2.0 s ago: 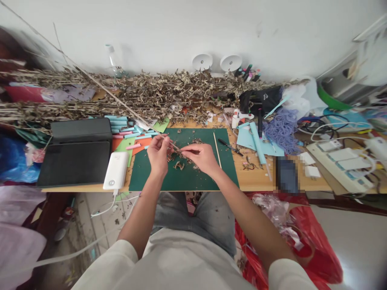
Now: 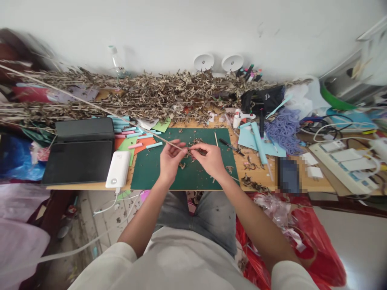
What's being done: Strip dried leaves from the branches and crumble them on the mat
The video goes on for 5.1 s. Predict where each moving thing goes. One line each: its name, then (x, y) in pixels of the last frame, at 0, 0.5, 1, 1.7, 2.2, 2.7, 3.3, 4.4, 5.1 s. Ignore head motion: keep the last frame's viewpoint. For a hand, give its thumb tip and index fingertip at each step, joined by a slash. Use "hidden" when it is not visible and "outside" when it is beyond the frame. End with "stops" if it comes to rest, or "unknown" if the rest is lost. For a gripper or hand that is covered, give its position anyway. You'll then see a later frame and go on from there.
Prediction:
long dried branch: (100, 108) (92, 111) (102, 116) (103, 123) (104, 118) (102, 131) (104, 117) (104, 120) (99, 141)
left hand: (186, 150)/(179, 143) (181, 150)/(176, 149) (175, 147)/(169, 146) (190, 158)/(188, 157) (188, 156)/(185, 156) (183, 154)/(184, 157) (176, 151)/(177, 155) (157, 148)/(161, 150) (189, 156)/(186, 156)
right hand: (192, 151)/(189, 151) (191, 153)/(187, 153) (198, 153)/(193, 149) (195, 164)/(193, 158) (193, 156)/(192, 157) (197, 144)/(198, 144) (197, 168)/(192, 163) (200, 175)/(197, 164) (211, 171)/(210, 161)

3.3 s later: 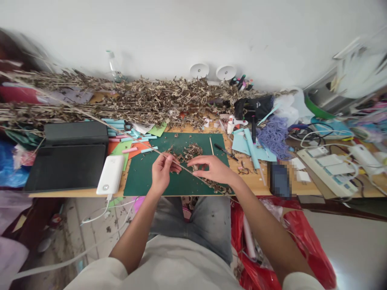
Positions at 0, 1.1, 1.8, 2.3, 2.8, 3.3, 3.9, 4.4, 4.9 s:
long dried branch: (100, 121) (99, 124) (93, 145) (98, 136) (96, 139) (96, 142) (98, 149) (99, 153) (96, 155)
left hand: (173, 156)/(173, 159) (153, 153)/(157, 155) (185, 161)/(182, 161) (185, 164)/(182, 165) (183, 167)/(180, 167) stops
right hand: (193, 173)/(188, 168) (196, 180)/(193, 169) (207, 176)/(206, 166) (192, 169)/(188, 169) (194, 171)/(193, 174) (193, 161)/(189, 153) (197, 158)/(191, 151) (199, 163)/(197, 162) (200, 154)/(192, 149)

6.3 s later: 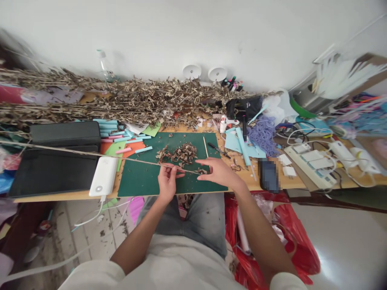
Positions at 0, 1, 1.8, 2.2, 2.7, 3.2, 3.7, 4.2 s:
left hand: (176, 168)/(173, 168) (175, 167)/(172, 168) (175, 167)/(172, 169) (174, 167)/(172, 168) (165, 166)/(162, 164) (183, 174)/(179, 174) (177, 168)/(171, 168) (174, 168)/(169, 168)
right hand: (199, 178)/(195, 162) (202, 152)/(197, 146) (196, 170)/(192, 172) (201, 158)/(194, 153) (202, 179)/(196, 172) (188, 179)/(186, 176) (195, 166)/(194, 166) (202, 151)/(197, 146)

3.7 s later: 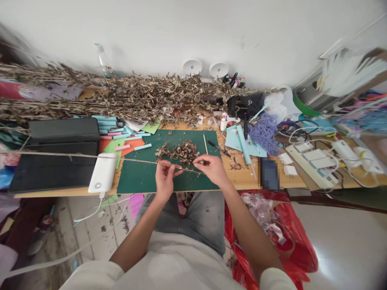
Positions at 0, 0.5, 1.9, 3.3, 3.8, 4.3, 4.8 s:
long dried branch: (88, 155) (88, 151) (81, 169) (77, 163) (75, 156) stops
left hand: (176, 165)/(170, 165) (174, 166)/(169, 165) (153, 163)/(146, 163) (151, 159)/(145, 159) (148, 158)/(142, 158) (144, 151)/(137, 152) (141, 153)/(135, 154)
right hand: (195, 164)/(194, 163) (202, 148)/(197, 143) (200, 152)/(197, 139) (186, 168)/(188, 164) (186, 165)/(186, 166) (196, 165)/(196, 162) (193, 159)/(196, 152)

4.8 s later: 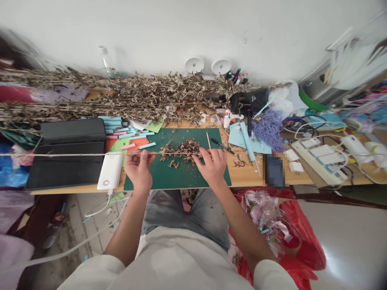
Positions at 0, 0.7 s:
right hand: (197, 156)/(199, 149) (205, 159)/(205, 153)

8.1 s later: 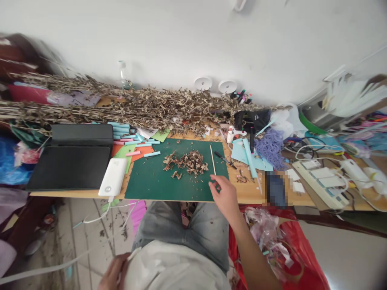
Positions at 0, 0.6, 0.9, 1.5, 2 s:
small pile of dried leaf pieces: (187, 163) (191, 161) (193, 158) (190, 160) (193, 157)
right hand: (212, 183)/(209, 177) (209, 165)/(207, 157) (202, 151)/(198, 149) (196, 138)/(190, 141) (202, 145)/(194, 145)

